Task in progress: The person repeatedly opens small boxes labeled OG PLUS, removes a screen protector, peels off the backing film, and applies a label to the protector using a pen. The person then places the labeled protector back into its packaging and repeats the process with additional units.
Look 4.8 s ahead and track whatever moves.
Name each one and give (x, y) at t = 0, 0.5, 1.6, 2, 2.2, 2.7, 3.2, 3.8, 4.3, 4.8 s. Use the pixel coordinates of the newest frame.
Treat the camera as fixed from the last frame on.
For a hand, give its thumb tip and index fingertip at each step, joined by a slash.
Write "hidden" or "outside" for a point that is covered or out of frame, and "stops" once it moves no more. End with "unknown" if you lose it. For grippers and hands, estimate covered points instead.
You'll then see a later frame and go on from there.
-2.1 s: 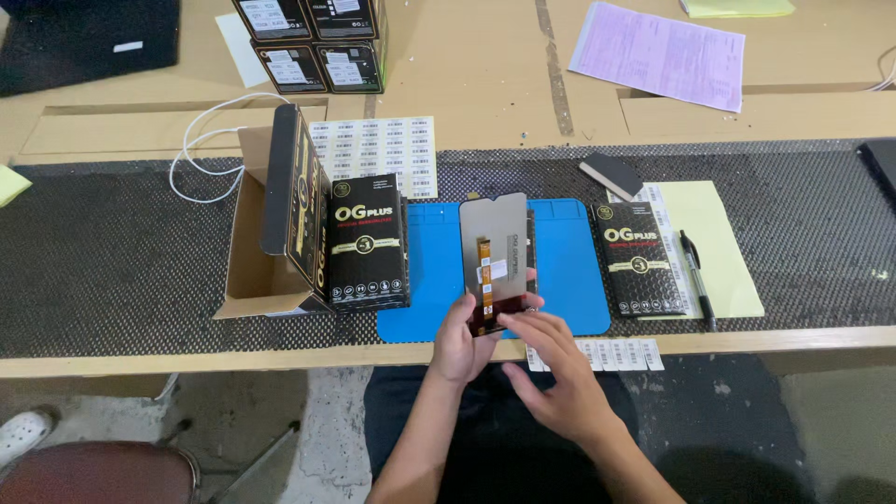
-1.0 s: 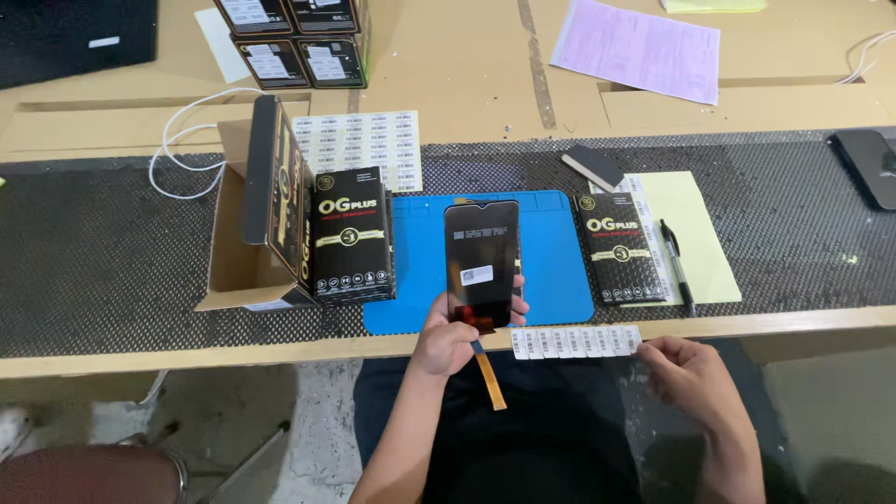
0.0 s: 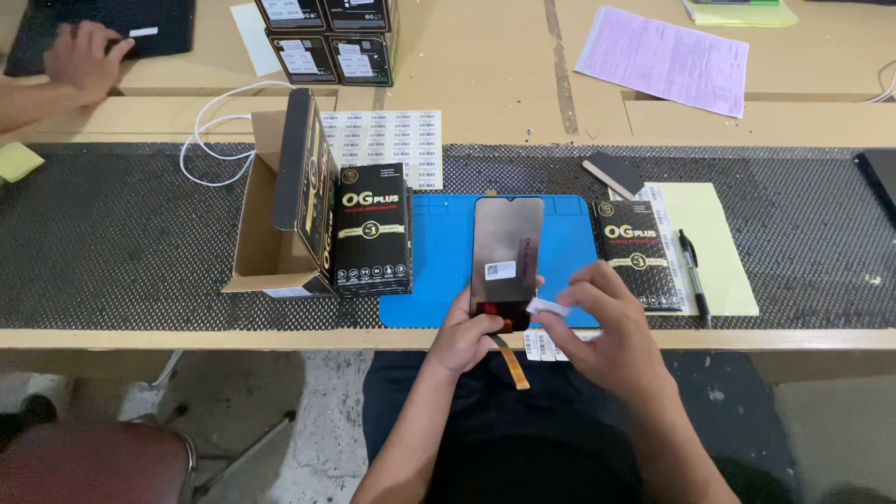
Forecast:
small white barcode label: (547, 307) (509, 258) (512, 256) (503, 255) (499, 256) (516, 259) (500, 253) (496, 245) stops
black pen: (693, 276) (693, 276) (693, 276) (693, 276) (693, 276) (693, 276) (693, 276) (719, 272) (642, 293) (626, 302)
left hand: (504, 323)/(513, 280) (509, 323)/(517, 291) (507, 325)/(518, 296) (515, 329)/(523, 292) (504, 323)/(509, 290) (512, 333)/(516, 300) (499, 307)/(511, 274) (481, 281)/(514, 256) stops
right hand: (541, 314)/(557, 313) (496, 262)/(522, 261) (504, 259)/(528, 259) (523, 250)/(561, 254) (520, 247)/(561, 228) (523, 259)/(569, 214) (652, 281)/(665, 272) (709, 298)/(741, 267) (629, 325)/(691, 230) (621, 322)/(665, 245)

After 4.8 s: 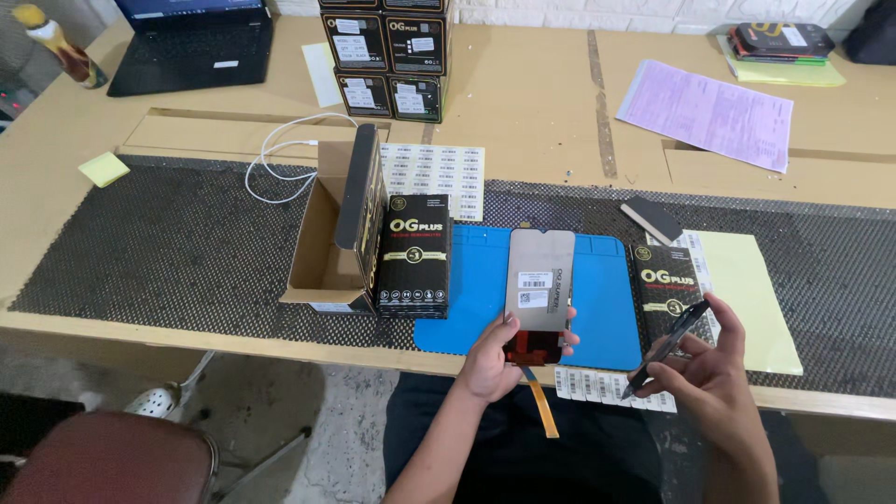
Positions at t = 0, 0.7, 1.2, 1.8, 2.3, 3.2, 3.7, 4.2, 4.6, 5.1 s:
phone screen with orange flex cable: (539, 297) (535, 298) (540, 323) stops
small white barcode label: (535, 280) (532, 284) (537, 308) (545, 312) (546, 313) (546, 315) (545, 313) stops
black pen: (666, 349) (710, 351) (631, 322) (633, 327) (633, 330) (638, 333) (639, 333) (683, 334) (733, 351) (755, 323)
left hand: (515, 315)/(551, 287) (538, 328)/(538, 283) (533, 344)/(526, 295) (544, 343)/(541, 294) (544, 343)/(542, 295) (542, 346)/(540, 296) (540, 346)/(539, 296) (545, 341)/(546, 287) stops
right hand: (656, 369)/(705, 296) (668, 338)/(690, 337) (562, 324)/(568, 310) (566, 321)/(577, 321) (567, 316)/(578, 318) (567, 319)/(584, 322) (566, 326)/(584, 329) (679, 330)/(697, 271) (719, 347)/(723, 292) (740, 328)/(758, 284)

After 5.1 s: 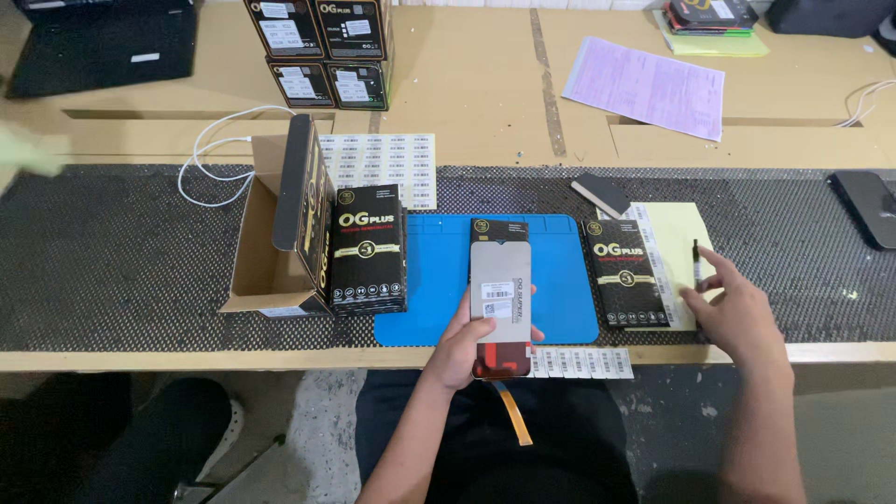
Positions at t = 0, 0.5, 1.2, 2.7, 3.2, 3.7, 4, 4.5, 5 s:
phone screen with orange flex cable: (501, 308) (483, 295) (599, 301) (599, 301) hidden hidden hidden hidden hidden
small white barcode label: (497, 291) (475, 278) hidden hidden hidden hidden hidden hidden hidden
black OG PLUS package: (498, 232) (498, 232) (498, 232) (533, 340) (550, 325) (652, 246) (679, 243) (641, 256) (629, 269)
left hand: (498, 321)/(502, 271) (469, 302)/(481, 270) (584, 358)/(576, 288) (555, 378)/(529, 287) (561, 372)/(529, 281) (608, 346)/(591, 292) (624, 357)/(617, 303) (618, 368)/(610, 309) (423, 330)/(380, 281)
right hand: (685, 292)/(699, 248) (523, 396)/(516, 370) (583, 342)/(571, 329) (588, 343)/(580, 325) (547, 404)/(559, 318) (634, 319)/(652, 274) (659, 296)/(670, 264) (653, 307)/(662, 280) (671, 327)/(692, 301)

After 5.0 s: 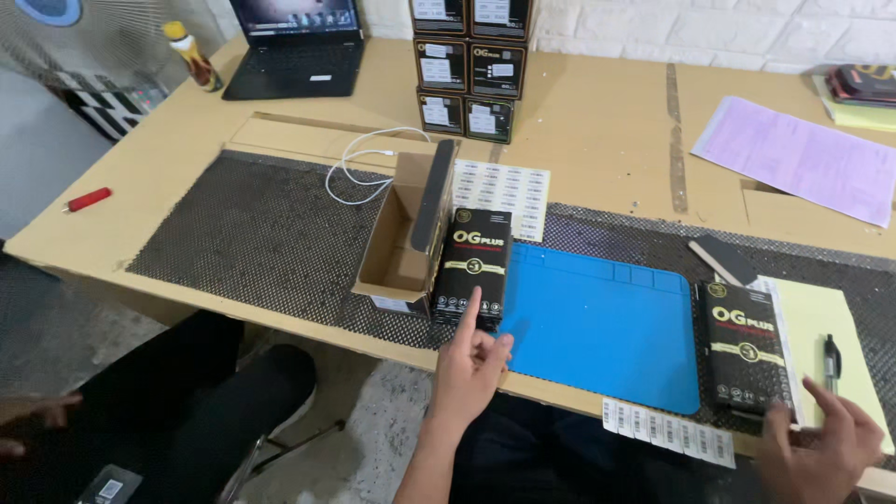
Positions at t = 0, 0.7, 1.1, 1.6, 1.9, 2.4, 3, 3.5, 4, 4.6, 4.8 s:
black OG PLUS package: (473, 265) (601, 389) (612, 374) (625, 375) (585, 310) (606, 306) (647, 322) stops
phone screen with orange flex cable: hidden hidden hidden (714, 419) (793, 380) (701, 379) (670, 408) (606, 289) (596, 271) (602, 281) (604, 283)
left hand: (509, 340)/(476, 287) (553, 413)/(556, 401) (587, 412)/(572, 323) (574, 390)/(575, 320) (548, 335)/(539, 307) (566, 356)/(550, 311) (621, 390)/(660, 387) (572, 320)/(589, 288) (599, 377)/(602, 269) (598, 340)/(616, 281) (606, 339)/(621, 278)
right hand: (770, 403)/(801, 380) (697, 409)/(689, 361) (696, 403)/(695, 395) (718, 437)/(700, 445) (848, 437)/(829, 400) (765, 417)/(744, 403) (708, 352)/(697, 378) (610, 368)/(628, 327) (599, 379)/(590, 391) (630, 377)/(621, 412) (600, 380)/(612, 414)

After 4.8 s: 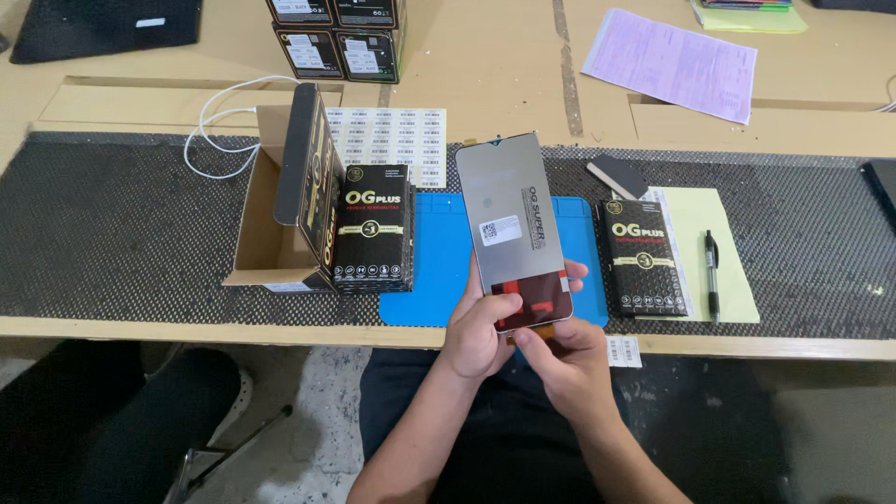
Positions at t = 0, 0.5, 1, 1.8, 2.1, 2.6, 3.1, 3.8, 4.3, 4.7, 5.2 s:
phone screen with orange flex cable: (514, 232) (481, 200) (490, 213) (528, 240) (507, 247) (525, 243) (525, 258) (540, 287) (538, 239) (542, 275) (558, 280)
left hand: (520, 292)/(528, 225) (488, 260)/(498, 200) (496, 259)/(499, 203) (529, 303)/(521, 239) (525, 290)/(503, 236) (529, 291)/(528, 250) (512, 320)/(531, 268) (507, 274)/(517, 248) (477, 267)/(457, 246) (590, 357)/(581, 299) (586, 367)/(574, 356)
right hand: (525, 330)/(539, 362) (504, 357)/(497, 362) (530, 376)/(516, 362) (531, 289)/(527, 277) (503, 319)/(557, 248) (554, 305)/(558, 273) (526, 288)/(523, 248) (553, 354)/(560, 336) (577, 262)/(619, 209) (531, 247)/(514, 241) (544, 249)/(536, 197)

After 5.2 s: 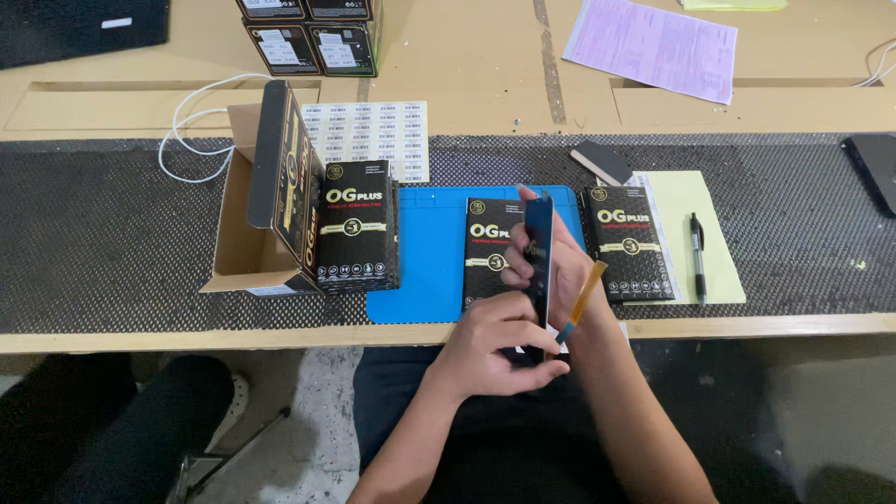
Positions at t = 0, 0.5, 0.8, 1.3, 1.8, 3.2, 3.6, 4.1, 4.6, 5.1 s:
phone screen with orange flex cable: (539, 273) (534, 308) (549, 296) (560, 304) (531, 252) (514, 262) (506, 274) (508, 293) (515, 318) (530, 302)
clear OG PLUS printed film: hidden hidden hidden (560, 304) (531, 252) (534, 328) (514, 344) (508, 295) (515, 320) (529, 285)
left hand: (569, 361)/(557, 349) (557, 311)/(562, 287) (541, 329)/(517, 257) (523, 346)/(532, 315) (510, 322)/(502, 296) (456, 317)/(452, 274) (435, 310)/(432, 271) (437, 317)/(438, 279) (435, 315)/(443, 289) (454, 292)/(463, 281)
right hand: (525, 242)/(516, 190) (532, 275)/(524, 211) (547, 262)/(551, 200) (598, 279)/(574, 209) (581, 197)/(584, 185) (616, 319)/(614, 320) (599, 355)/(598, 349) (605, 321)/(600, 314) (595, 355)/(594, 347) (618, 268)/(615, 271)

